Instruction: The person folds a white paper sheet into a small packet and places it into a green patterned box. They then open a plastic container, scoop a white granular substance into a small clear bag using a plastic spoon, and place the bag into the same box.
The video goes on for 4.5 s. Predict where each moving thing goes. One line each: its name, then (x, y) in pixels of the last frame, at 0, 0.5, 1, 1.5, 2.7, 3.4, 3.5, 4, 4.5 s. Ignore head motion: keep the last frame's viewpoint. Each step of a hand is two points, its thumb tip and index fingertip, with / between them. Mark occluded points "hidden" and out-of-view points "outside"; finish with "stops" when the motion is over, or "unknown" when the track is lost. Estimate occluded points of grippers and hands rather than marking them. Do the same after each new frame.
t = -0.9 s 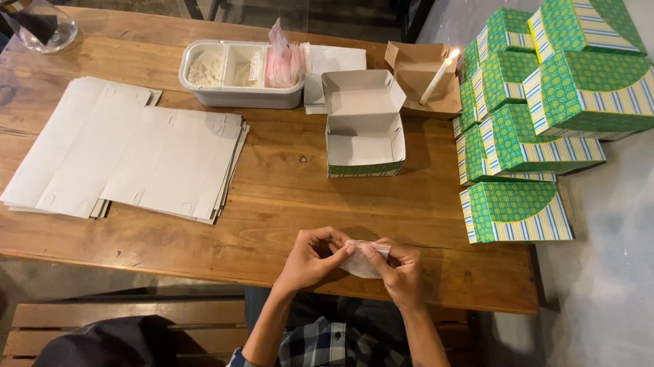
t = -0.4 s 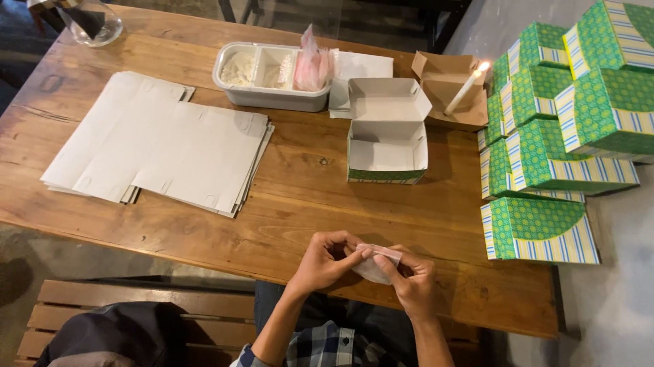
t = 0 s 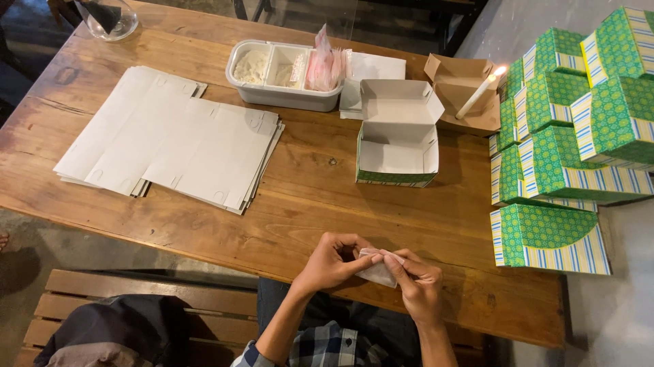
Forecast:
small clear bag of white granules: (378, 268) (375, 264) (376, 265) (375, 260) (422, 239) (413, 131) (408, 127) (385, 143) (379, 171)
open green patterned box: (399, 136) (399, 136) (399, 136) (399, 136) (399, 136) (399, 136) (399, 136) (385, 126) (384, 154)
left hand: (379, 257)/(382, 255) (381, 258)/(383, 254) (382, 258)/(381, 256) (373, 249)/(375, 246) (414, 242)/(409, 238) (385, 135)/(380, 116) (379, 132)/(375, 112) (381, 159)/(375, 128) (366, 185)/(342, 182)
right hand: (386, 259)/(378, 254) (388, 258)/(380, 255) (388, 258)/(381, 261) (389, 251)/(384, 259) (429, 230)/(428, 234) (436, 138)/(433, 138) (427, 134)/(426, 133) (403, 148)/(405, 151) (445, 134)/(453, 140)

